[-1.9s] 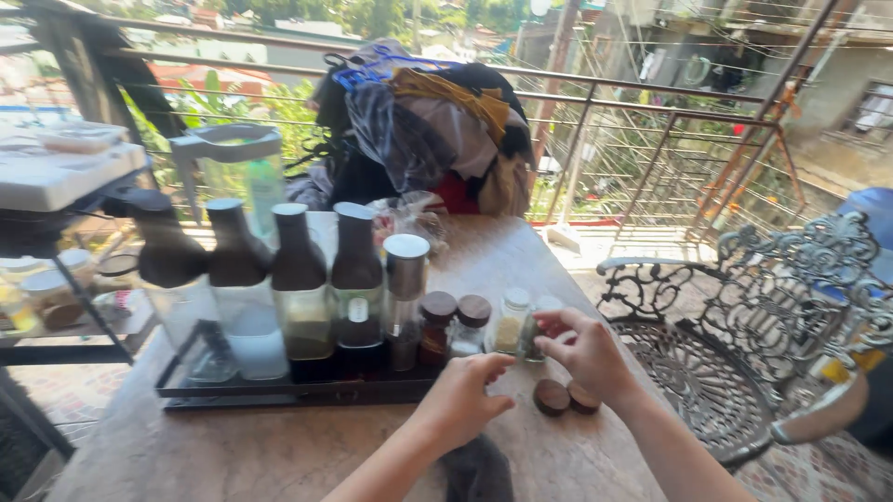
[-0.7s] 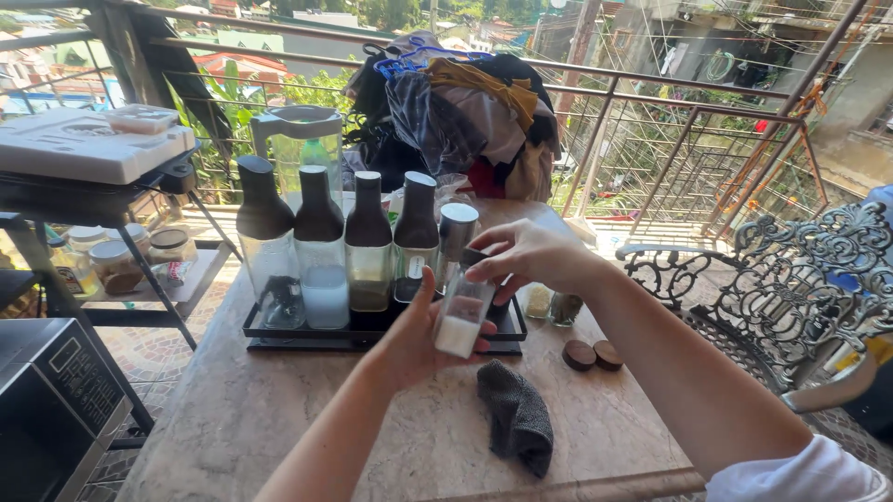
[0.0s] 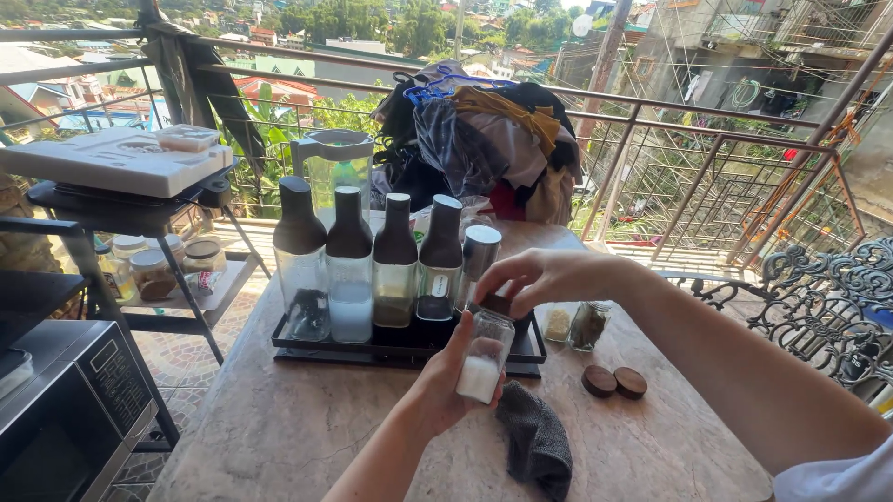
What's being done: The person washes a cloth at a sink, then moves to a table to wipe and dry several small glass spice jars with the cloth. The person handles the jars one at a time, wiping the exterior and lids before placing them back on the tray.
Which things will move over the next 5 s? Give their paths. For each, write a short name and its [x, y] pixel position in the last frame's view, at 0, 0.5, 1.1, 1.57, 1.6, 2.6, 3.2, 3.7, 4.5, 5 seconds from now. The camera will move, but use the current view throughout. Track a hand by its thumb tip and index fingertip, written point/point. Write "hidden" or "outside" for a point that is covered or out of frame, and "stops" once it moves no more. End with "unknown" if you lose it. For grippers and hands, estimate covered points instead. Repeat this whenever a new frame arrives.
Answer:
glass spice jar with white salt: [484, 358] [482, 362] [452, 355] [458, 359] [460, 360] [484, 356] [487, 336] [488, 353] [475, 347] [467, 341]
round wooden jar lid: [497, 305] [499, 301] [521, 335] [552, 391] [553, 393] stops
dark gray cloth: [536, 439] [536, 439] [536, 439] [536, 439] [536, 439] [503, 351] [486, 358] [508, 395] [505, 415] [489, 415]
left hand: [465, 305]/[508, 345] [464, 308]/[504, 349] [469, 361]/[469, 342] [461, 343]/[474, 345] [460, 341]/[475, 346] [457, 332]/[492, 340] [470, 325]/[496, 332] [460, 331]/[496, 336] [508, 342]/[491, 339] [474, 323]/[481, 322]
right hand: [502, 311]/[475, 300] [502, 310]/[484, 297] [538, 349]/[522, 314] [547, 400]/[554, 365] [549, 401]/[558, 365] [497, 342]/[506, 333] [489, 370]/[496, 358] [534, 336]/[514, 330] [510, 334]/[492, 340] [509, 349]/[480, 355]

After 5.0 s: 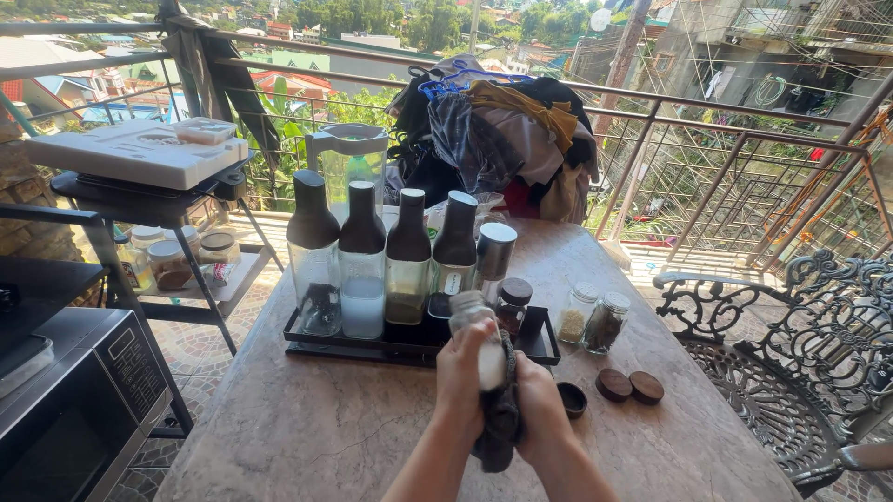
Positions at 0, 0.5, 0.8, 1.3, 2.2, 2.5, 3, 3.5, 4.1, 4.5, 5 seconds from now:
glass spice jar with white salt: [479, 340] [484, 348] [496, 354] [490, 343] [494, 343] [490, 334] [502, 324] [512, 314] [497, 334] [508, 311] [672, 330]
dark gray cloth: [500, 416] [514, 414] [524, 416] [508, 367] [510, 411] [504, 417] [513, 417] [524, 419] [526, 421] [522, 434] [522, 434]
left hand: [486, 322]/[493, 321] [502, 345]/[508, 334] [515, 351]/[511, 334] [488, 331]/[500, 337] [515, 341]/[509, 336] [504, 325]/[505, 324] [522, 326]/[514, 325] [529, 314]/[522, 317] [510, 335]/[489, 325] [524, 322]/[498, 310] [640, 351]/[565, 269]
right hand: [521, 349]/[491, 354] [522, 328]/[505, 322] [521, 323]/[507, 319] [514, 346]/[523, 338] [513, 341]/[493, 347] [521, 356]/[499, 353] [530, 357]/[501, 359] [517, 375]/[497, 381] [509, 376]/[497, 378] [509, 386]/[505, 358] [654, 358]/[646, 319]

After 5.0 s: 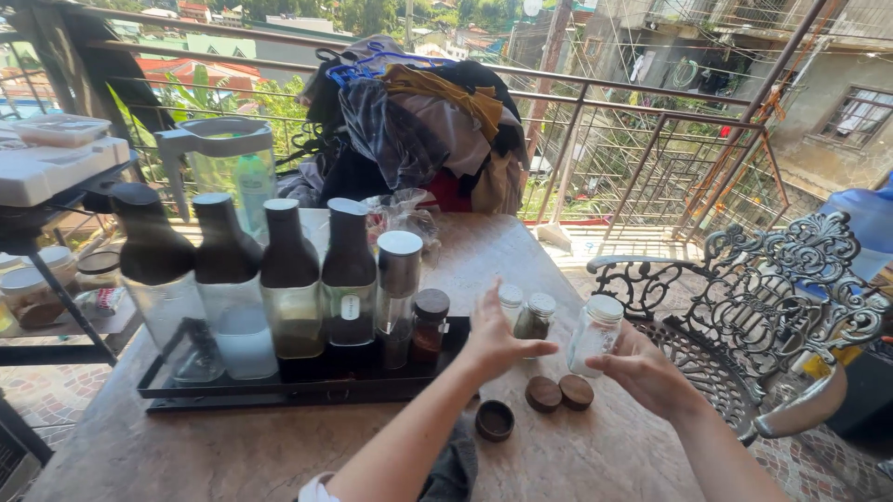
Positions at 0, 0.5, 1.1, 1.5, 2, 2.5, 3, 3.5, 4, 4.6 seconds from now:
glass spice jar with white salt: [594, 336] [569, 328] [563, 332] stops
glass spice jar with red-brown spice: [428, 336] [428, 336] [428, 336] [428, 336] [428, 338] [420, 364] [413, 398] [392, 386] [385, 388] [381, 390]
round wooden jar lid: [431, 303] [431, 303] [431, 303] [431, 303] [445, 298] [435, 321] [413, 337] [406, 307] [532, 417] [532, 448]
left hand: [570, 350]/[494, 267] [530, 347]/[493, 280] [511, 336]/[478, 279] [466, 396]/[448, 355] [453, 369]/[406, 309] [469, 372]/[439, 344] [458, 387]/[453, 366] [439, 374]/[437, 354] [398, 352]/[422, 353] [371, 355]/[411, 364]
right hand: [585, 356]/[577, 313] [550, 351]/[544, 309] [563, 340]/[567, 290] [468, 295]/[469, 269] [429, 311]/[453, 276] [420, 302]/[458, 307] [445, 318]/[408, 291] [433, 319]/[402, 285] [533, 448]/[512, 400] [522, 466]/[549, 434]

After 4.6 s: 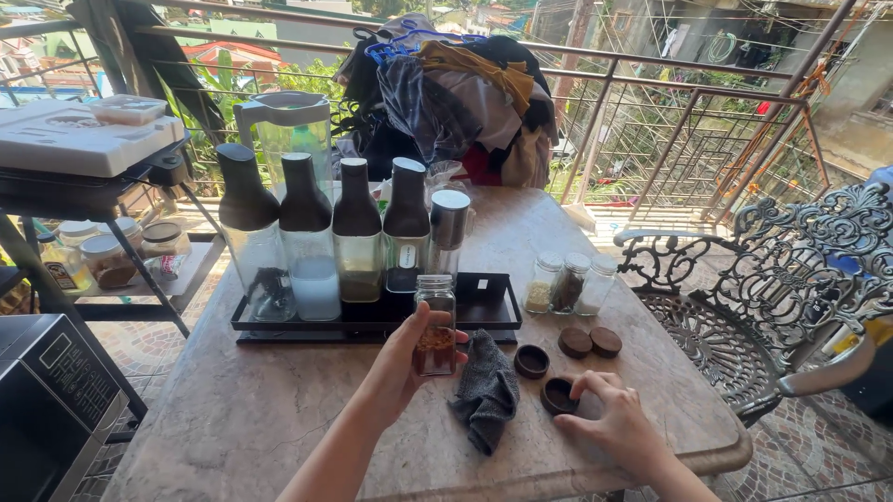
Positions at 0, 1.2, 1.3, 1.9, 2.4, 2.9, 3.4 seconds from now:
dark gray cloth: [484, 392] [454, 313] [456, 323] [463, 285] [482, 345] [463, 323] [463, 357]
glass spice jar with red-brown spice: [435, 325] [452, 282] [456, 289] [455, 267] [463, 278] [445, 256] [446, 273]
left hand: [419, 304]/[452, 317] [434, 278]/[466, 288] [431, 287]/[463, 295] [431, 279]/[474, 280] [481, 269]/[464, 280] [438, 253]/[453, 266] [419, 261]/[427, 257]
right hand: [550, 412]/[577, 386] [458, 328]/[452, 291] [462, 336]/[458, 302] [461, 304]/[461, 267] [498, 274]/[468, 277] [467, 255]/[469, 238] [472, 278]/[451, 283]

